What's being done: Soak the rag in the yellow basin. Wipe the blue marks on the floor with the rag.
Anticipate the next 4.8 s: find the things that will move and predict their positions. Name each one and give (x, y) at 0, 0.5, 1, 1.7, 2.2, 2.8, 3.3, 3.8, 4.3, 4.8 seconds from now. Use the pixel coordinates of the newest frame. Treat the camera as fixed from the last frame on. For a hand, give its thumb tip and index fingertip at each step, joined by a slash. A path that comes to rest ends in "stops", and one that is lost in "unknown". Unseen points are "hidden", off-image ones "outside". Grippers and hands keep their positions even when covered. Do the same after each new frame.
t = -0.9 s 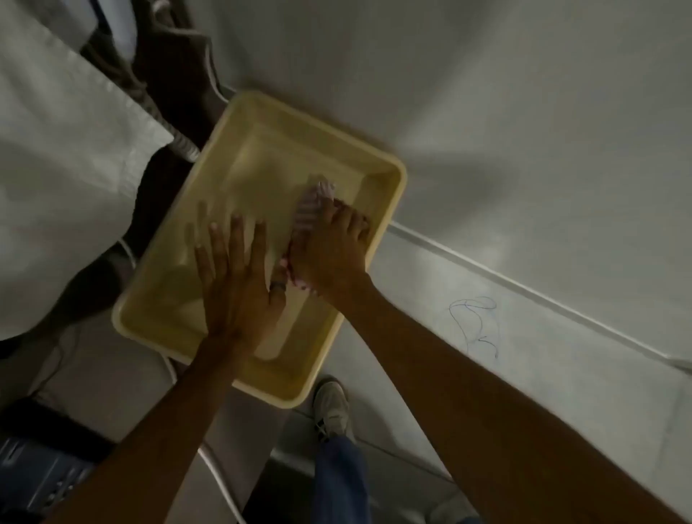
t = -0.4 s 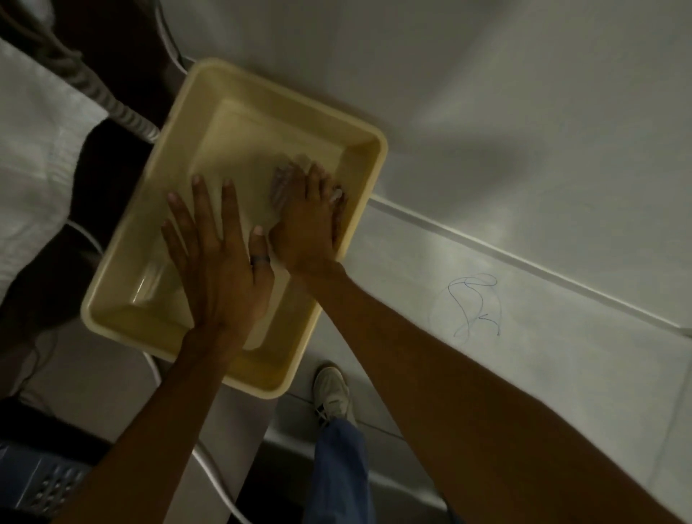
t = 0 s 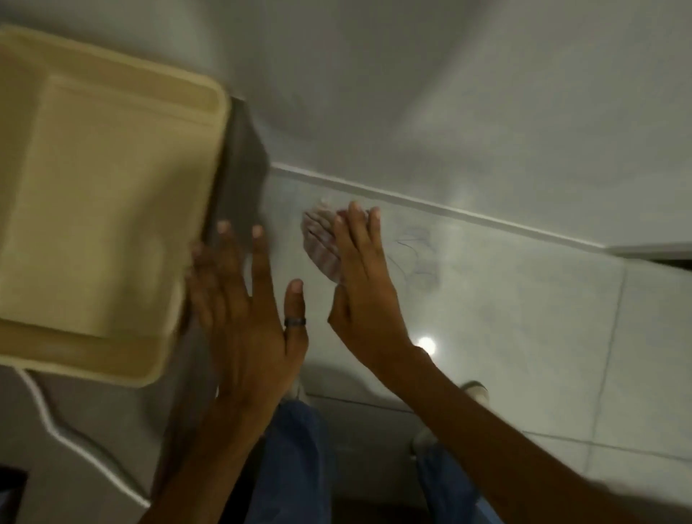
pink and white striped rag: (331, 240) (452, 303) (436, 295) (441, 265) (426, 264) (433, 241) (400, 244) (382, 275) (399, 325) (410, 241)
left hand: (295, 279)/(245, 228) (388, 316)/(379, 288) (363, 291)/(357, 269) stops
right hand: (347, 278)/(341, 213) (444, 318)/(446, 288) (420, 298)/(437, 280) (427, 268)/(438, 250) (416, 266)/(429, 249) (420, 241)/(434, 225) (386, 250)/(395, 229) (369, 285)/(374, 262) (388, 334)/(390, 314) (399, 247)/(403, 227)

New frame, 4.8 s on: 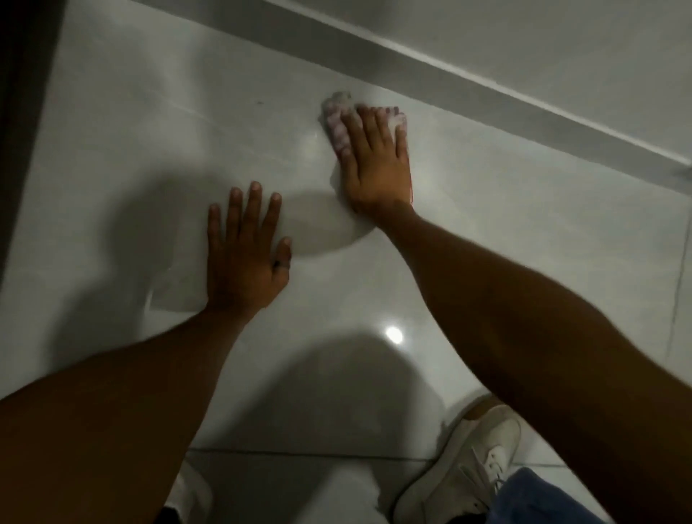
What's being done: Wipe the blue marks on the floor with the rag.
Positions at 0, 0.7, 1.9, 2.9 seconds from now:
pink and white striped rag: (365, 136) (362, 287) (367, 252) (327, 252)
left hand: (284, 236)/(268, 188) (281, 237)/(268, 188) (279, 235)/(267, 187) (315, 236)/(332, 254)
right hand: (346, 148)/(353, 110) (354, 312)/(349, 276) (357, 273)/(354, 238) (338, 245)/(335, 214)

